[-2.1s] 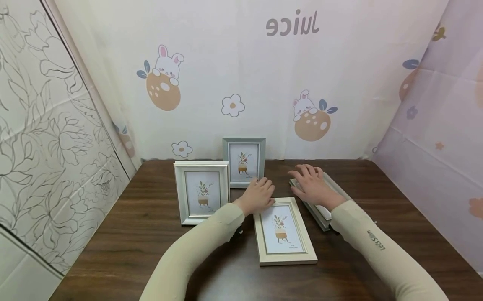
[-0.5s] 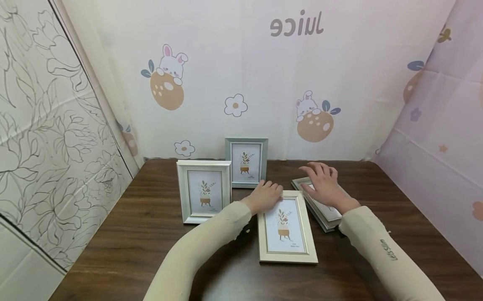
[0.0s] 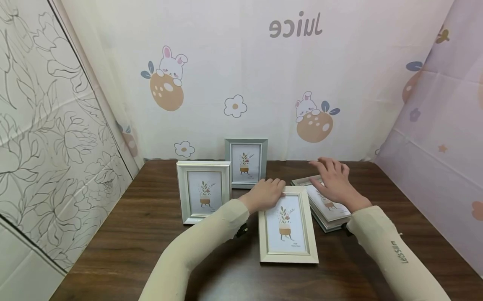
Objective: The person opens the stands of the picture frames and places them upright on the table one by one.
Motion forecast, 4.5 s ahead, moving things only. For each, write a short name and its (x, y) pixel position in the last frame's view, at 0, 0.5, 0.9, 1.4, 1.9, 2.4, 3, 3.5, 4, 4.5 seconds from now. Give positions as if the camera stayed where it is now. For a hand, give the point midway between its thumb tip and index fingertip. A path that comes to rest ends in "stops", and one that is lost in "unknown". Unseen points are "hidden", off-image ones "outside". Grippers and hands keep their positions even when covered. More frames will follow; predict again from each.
cream picture frame: (287, 224) (288, 219) (286, 214) (286, 209) (284, 203) (282, 198) (282, 194) (285, 194) (287, 197) (287, 198)
left hand: (291, 192) (293, 188) (294, 183) (298, 183) (298, 180) (293, 180) (287, 176) (280, 174) (277, 177) (276, 178)

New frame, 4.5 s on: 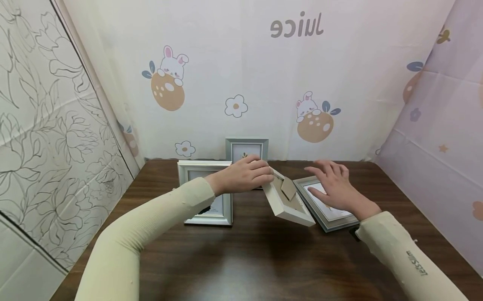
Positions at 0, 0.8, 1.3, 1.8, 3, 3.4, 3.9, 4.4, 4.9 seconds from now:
cream picture frame: (288, 197) (289, 198) (288, 198) (289, 199) (288, 200) (287, 200) (285, 193) (279, 191) (274, 192)
left hand: (277, 178) (278, 180) (277, 182) (278, 183) (280, 181) (283, 179) (285, 172) (288, 167) (285, 167)
right hand: (316, 180) (300, 189) (300, 189) (306, 186) (309, 183) (315, 177) (325, 173) (328, 170) (318, 173)

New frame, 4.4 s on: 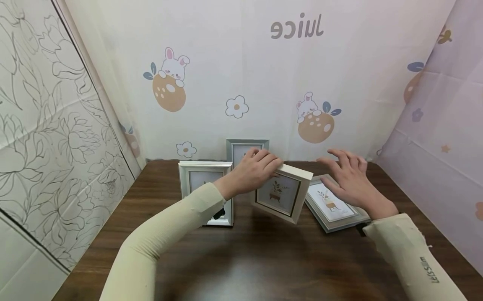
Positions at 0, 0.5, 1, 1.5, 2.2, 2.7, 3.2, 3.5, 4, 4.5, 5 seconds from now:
cream picture frame: (279, 191) (275, 192) (273, 196) stops
left hand: (288, 168) (285, 168) (283, 171) (282, 175) (281, 171) (282, 172) (289, 172) (297, 182) (311, 208) (313, 218) (312, 212)
right hand: (329, 170) (319, 174) (311, 179) (308, 183) (308, 179) (311, 178) (331, 180) (340, 181) (350, 191) (351, 191) (351, 179)

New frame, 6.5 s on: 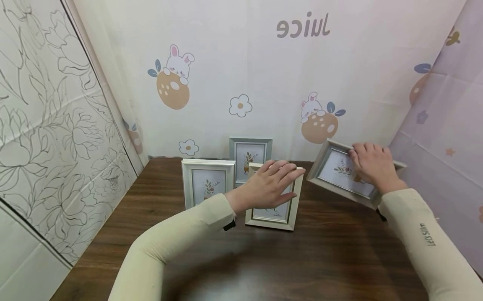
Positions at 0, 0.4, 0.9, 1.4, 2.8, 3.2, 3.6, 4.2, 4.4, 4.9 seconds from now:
silver-grey picture frame: (352, 175) (355, 160) (347, 148) (338, 141) (298, 157) (289, 169) (285, 173) (289, 169) (290, 171) (294, 168)
left hand: (308, 185) (295, 167) (288, 155) (277, 138) (283, 138) (288, 140) (287, 145) (283, 124) (283, 128) (288, 137)
right hand: (363, 149) (358, 141) (349, 138) (341, 138) (323, 167) (318, 179) (317, 184) (321, 180) (319, 182) (322, 177)

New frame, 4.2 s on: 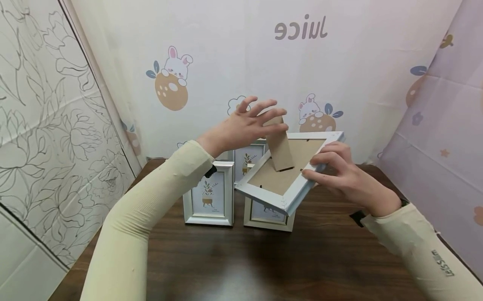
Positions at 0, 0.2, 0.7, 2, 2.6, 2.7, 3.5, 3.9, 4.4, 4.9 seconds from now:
silver-grey picture frame: (288, 170) (288, 171) (290, 168) (317, 149) (322, 151) (323, 152) (344, 164) (346, 179) (339, 199) (335, 206)
left hand: (281, 125) (281, 130) (286, 138) (298, 144) (295, 148) (296, 146) (316, 147) (326, 159) (326, 176) (328, 181)
right hand: (319, 180) (317, 182) (320, 178) (352, 149) (361, 151) (363, 151) (386, 158) (390, 173) (381, 195) (375, 199)

